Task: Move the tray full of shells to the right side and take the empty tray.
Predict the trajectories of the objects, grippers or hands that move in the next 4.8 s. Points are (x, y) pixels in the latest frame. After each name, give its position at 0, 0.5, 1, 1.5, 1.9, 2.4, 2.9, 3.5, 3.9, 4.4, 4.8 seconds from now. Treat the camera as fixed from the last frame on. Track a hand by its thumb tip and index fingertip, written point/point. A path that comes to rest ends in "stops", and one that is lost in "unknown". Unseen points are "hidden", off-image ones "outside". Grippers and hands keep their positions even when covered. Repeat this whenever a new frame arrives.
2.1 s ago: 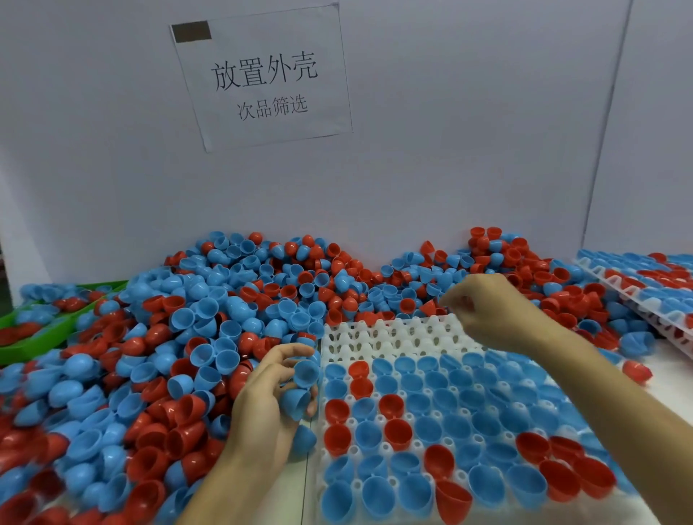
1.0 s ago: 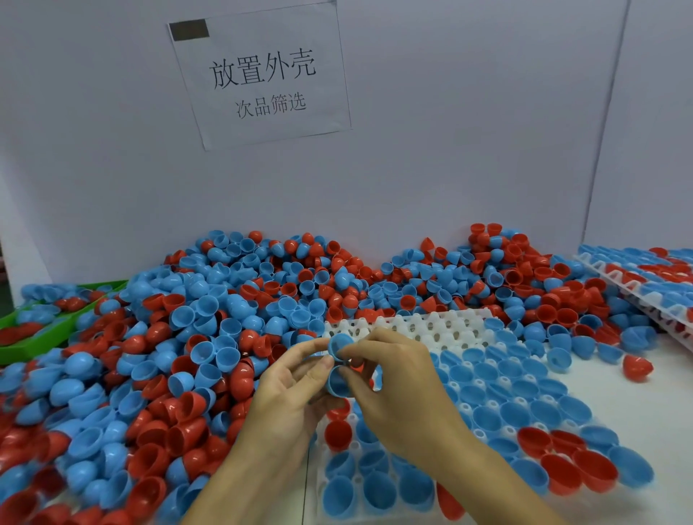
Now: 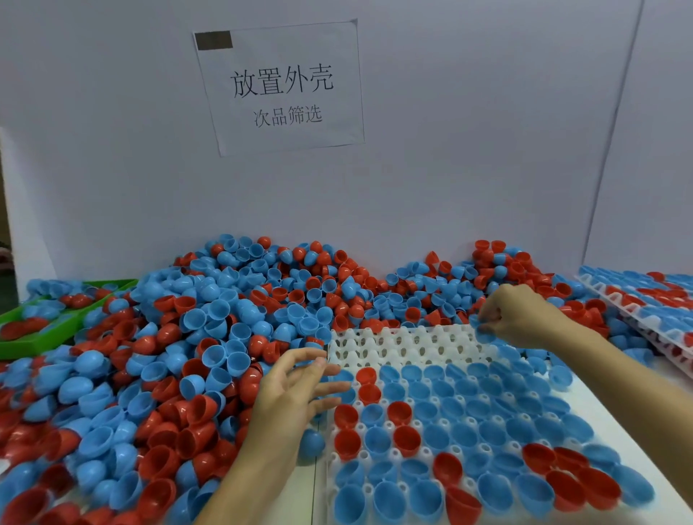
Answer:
white egg tray with shells: (460, 413) (460, 413) (460, 413) (448, 416) (461, 434) (449, 408) stops
handful of red and blue shells: hidden hidden hidden hidden hidden hidden hidden hidden (319, 261) (306, 254) (282, 265)
pair of blue shells: (484, 327) (483, 348) (498, 354) stops
left hand: (321, 359)/(326, 355) (319, 367)/(332, 365) (318, 372)/(335, 375) (337, 392)/(341, 418) (339, 394)/(352, 409) (343, 322)/(339, 306) (348, 321)/(332, 271) (338, 315)/(331, 278) (334, 276)/(325, 261) (319, 235)/(312, 241) (291, 238)/(288, 251)
right hand: (477, 327)/(477, 322) (488, 346)/(478, 346) (545, 337)/(519, 328) (587, 394)/(568, 395) (589, 400)/(586, 422) (577, 349)/(563, 366) (572, 356)/(559, 356) (568, 359)/(555, 361) (570, 355)/(555, 362) (595, 357)/(571, 374) (583, 374)/(569, 383)

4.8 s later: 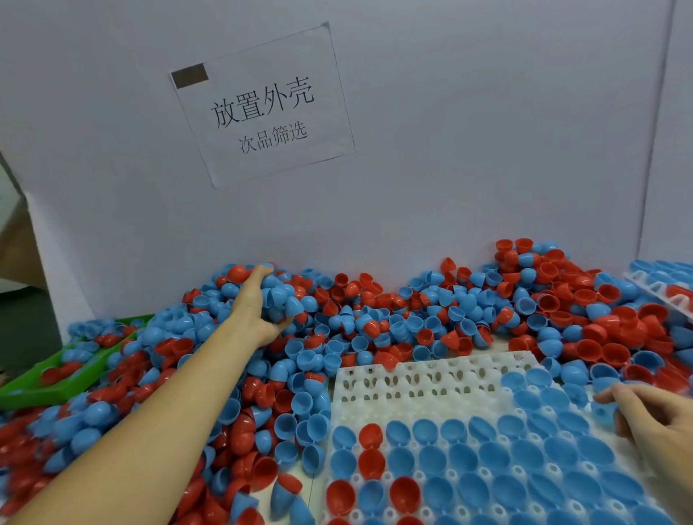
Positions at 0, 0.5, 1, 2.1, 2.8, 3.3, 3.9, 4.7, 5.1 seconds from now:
handful of red and blue shells: (275, 297) (264, 305) (277, 286) (270, 292) (298, 328) (330, 331) (343, 332) (356, 335) (338, 331)
pair of red shells: hidden hidden hidden hidden hidden hidden hidden (421, 350) (489, 334)
left hand: (281, 268)/(281, 281) (263, 277)/(265, 282) (280, 264)/(272, 263) (274, 270)/(273, 274) (290, 302)/(302, 305) (324, 304)/(338, 307) (347, 309)/(358, 304) (364, 323)/(376, 313) (339, 317)/(346, 307)
right hand: (641, 400)/(625, 407) (637, 401)/(625, 409) (633, 401)/(622, 410) (632, 401)/(623, 405) (568, 287)/(559, 300) (368, 309)/(366, 309) (369, 334)/(394, 363) (411, 347)/(417, 357) (476, 332)/(474, 332)

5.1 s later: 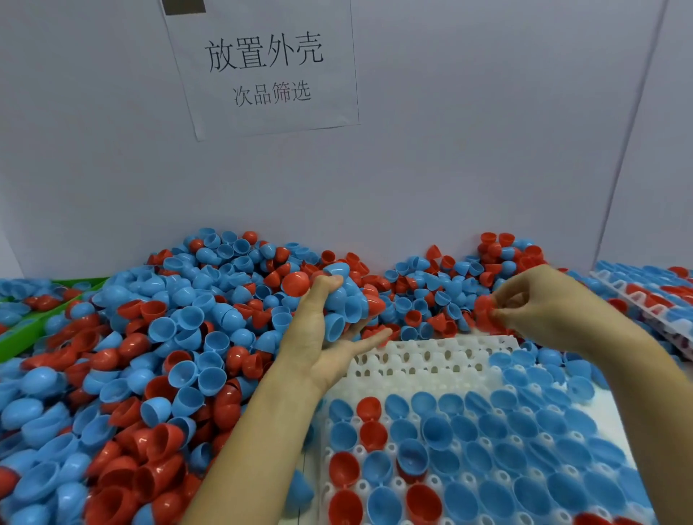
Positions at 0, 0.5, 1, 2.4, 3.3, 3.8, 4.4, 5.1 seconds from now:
handful of red and blue shells: (345, 299) (339, 295) (339, 295) (336, 296) (336, 291) (347, 293) (362, 297) (342, 296)
pair of red shells: (487, 314) (483, 371) hidden hidden hidden (482, 371) stops
pair of blue shells: (424, 444) (424, 444) (424, 444) (438, 373) (462, 374) stops
pair of red shells: hidden hidden hidden hidden hidden hidden (404, 286) (428, 300)
left hand: (353, 282)/(352, 277) (349, 277)/(350, 271) (348, 277)/(349, 269) (348, 278)/(351, 275) (342, 271)/(349, 267) (355, 276)/(363, 275) (373, 278)/(382, 277) (351, 278)/(358, 277)
right hand: (478, 309)/(478, 310) (490, 363)/(480, 363) (439, 390)/(427, 394) (443, 380)/(449, 342) (475, 368)/(456, 370) (410, 285)/(402, 264) (398, 300)/(401, 289) (427, 296)/(408, 287)

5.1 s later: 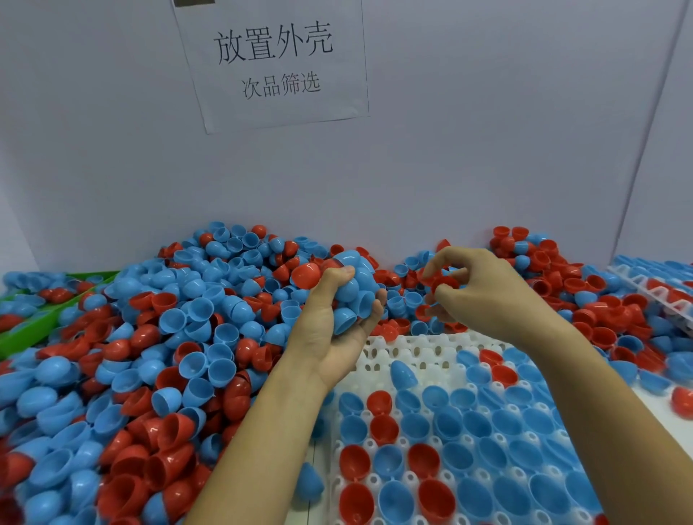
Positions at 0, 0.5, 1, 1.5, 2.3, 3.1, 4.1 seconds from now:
handful of red and blue shells: (352, 288) (345, 286) (341, 281) (340, 282) (302, 276) (366, 299) (353, 293)
pair of red shells: (442, 290) (446, 313) (447, 368) stops
blue shell: (403, 375) (403, 375) (403, 375) (403, 375) (471, 171) hidden hidden
left hand: (361, 269)/(369, 269) (352, 265)/(360, 265) (345, 260)/(355, 257) (345, 260)/(355, 258) (308, 255)/(317, 255) (378, 289)/(391, 274) (371, 275)/(379, 269)
right hand: (440, 289)/(420, 280) (452, 315)/(437, 311) (458, 365)/(441, 362) (424, 365)/(390, 343) (464, 177)/(483, 155) (395, 264)/(377, 245) (402, 280)/(398, 254)

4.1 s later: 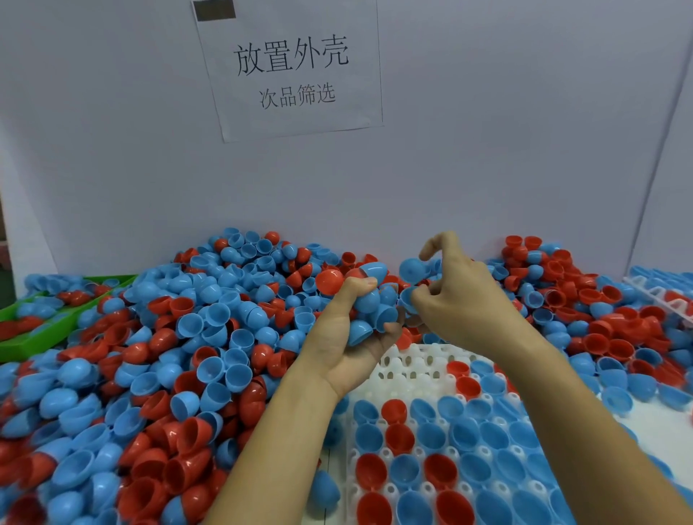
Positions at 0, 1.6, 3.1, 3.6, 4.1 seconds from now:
handful of red and blue shells: (370, 301) (355, 292) hidden hidden (359, 286)
pair of blue shells: (413, 285) (439, 376) stops
left hand: (389, 283)/(396, 277) (368, 272)/(372, 269) unknown
right hand: (418, 289)/(414, 263) (441, 374)/(425, 364) (401, 306)/(393, 302) unknown

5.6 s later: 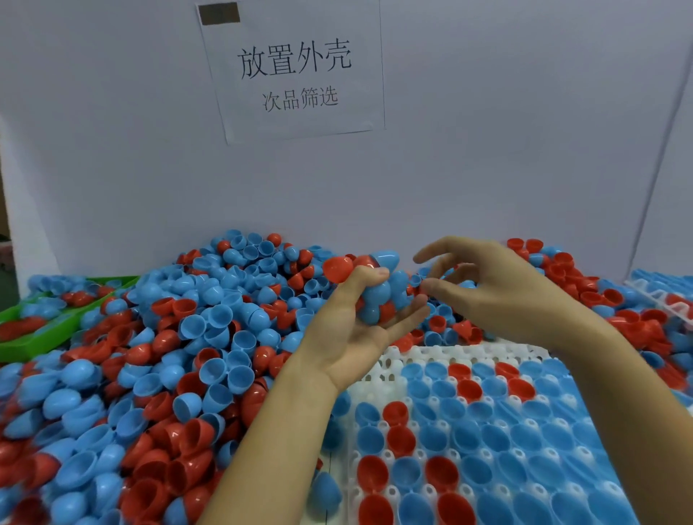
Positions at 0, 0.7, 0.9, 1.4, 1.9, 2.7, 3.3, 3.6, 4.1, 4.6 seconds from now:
handful of red and blue shells: (376, 286) (381, 288) (379, 290) (374, 289) (367, 279) (362, 277) (344, 281) (337, 279) (330, 279) (324, 278)
pair of blue shells: hidden (415, 275) (412, 279) (405, 295) (402, 282) (406, 287) (402, 289) (399, 286) (410, 323) (386, 379)
left hand: (398, 276)/(408, 272) (405, 280)/(405, 276) (405, 282)/(407, 276) (396, 287)/(385, 284) (396, 279)/(390, 276) (395, 276)/(392, 270) (368, 269)/(367, 277) (362, 267)/(358, 271) (357, 271)/(348, 272) (351, 271)/(340, 271)
right hand: (417, 279)/(410, 260) (422, 296)/(427, 295) (423, 302)/(425, 301) (429, 301)/(402, 312) (401, 270)/(409, 298) (406, 285)/(405, 264) (407, 292)/(400, 280) (406, 293)/(400, 286) (403, 319)/(403, 315) (390, 379)/(391, 372)

